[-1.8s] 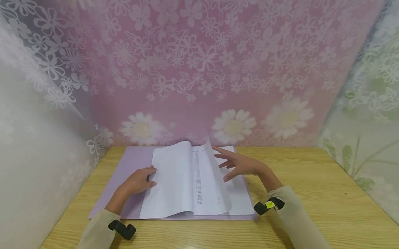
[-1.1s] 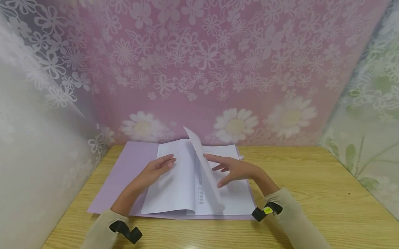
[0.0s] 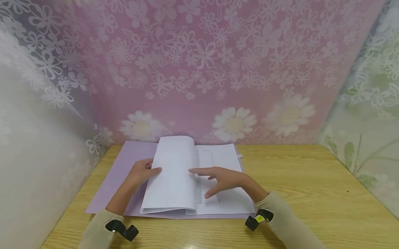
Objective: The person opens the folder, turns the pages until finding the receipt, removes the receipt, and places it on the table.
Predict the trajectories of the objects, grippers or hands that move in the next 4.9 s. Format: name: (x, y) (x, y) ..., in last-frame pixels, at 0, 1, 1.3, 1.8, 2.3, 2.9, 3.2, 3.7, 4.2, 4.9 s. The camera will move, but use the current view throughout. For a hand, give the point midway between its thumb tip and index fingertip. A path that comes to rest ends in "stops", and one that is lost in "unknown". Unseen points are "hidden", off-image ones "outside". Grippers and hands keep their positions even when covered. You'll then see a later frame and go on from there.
white paper page: (222, 190) (222, 190) (222, 190) (222, 190) (222, 190) (222, 190) (221, 174) (222, 172) (220, 173) (214, 174)
left hand: (163, 164) (158, 175) (162, 173) (164, 176) stops
right hand: (201, 183) (224, 152) (232, 149) (238, 151) (237, 153) (237, 151) (237, 149) (238, 147) (233, 156) (224, 162)

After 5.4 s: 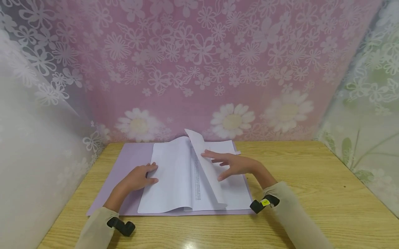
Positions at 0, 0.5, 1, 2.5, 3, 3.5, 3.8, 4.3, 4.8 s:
white paper page: (206, 169) (198, 171) (191, 171) (169, 175) stops
left hand: (163, 173) (162, 171) (173, 160) (155, 170) (160, 169) (162, 170) stops
right hand: (214, 166) (208, 170) (205, 171) (199, 177) (208, 162) (227, 145) (233, 146) (235, 151) (235, 151)

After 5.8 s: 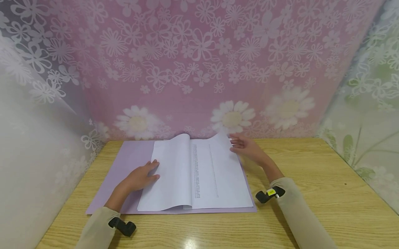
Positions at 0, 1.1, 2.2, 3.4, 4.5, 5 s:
white paper page: (218, 172) (211, 172) (196, 170) (173, 169) (169, 172) (169, 173)
right hand: (234, 142) (223, 155) (208, 168) (200, 176) (212, 152) (227, 142)

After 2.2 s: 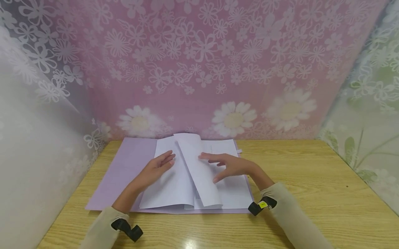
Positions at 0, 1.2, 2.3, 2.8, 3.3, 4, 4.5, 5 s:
white paper page: (198, 170) (175, 169) (171, 172) stops
white paper page: (231, 186) (231, 186) (231, 186) (231, 186) (231, 186) (231, 186) (220, 172) (221, 170)
left hand: (177, 156) (166, 157) (158, 168) (160, 166) (163, 168) unknown
right hand: (210, 168) (201, 176) (214, 153) (229, 143) (235, 146) (236, 150) (235, 147) (237, 142)

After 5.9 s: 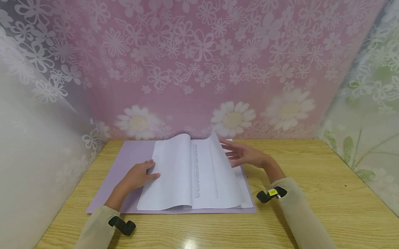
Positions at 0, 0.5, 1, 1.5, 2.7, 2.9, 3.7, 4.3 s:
white paper page: (214, 172) (210, 171) (209, 167) (199, 170) (172, 170) (169, 172) stops
right hand: (228, 152) (221, 157) (216, 160) (211, 165) (200, 172) (203, 167) (223, 144) (233, 146)

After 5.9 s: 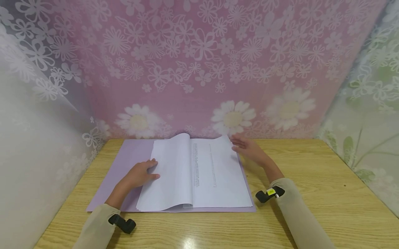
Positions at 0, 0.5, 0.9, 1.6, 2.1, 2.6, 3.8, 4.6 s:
white paper page: (219, 172) (219, 170) (218, 169) (211, 171) (206, 167) (199, 168) (175, 166) (169, 172)
right hand: (236, 142) (237, 142) (233, 146) (222, 156) (214, 161) (210, 163) (199, 171) (193, 179)

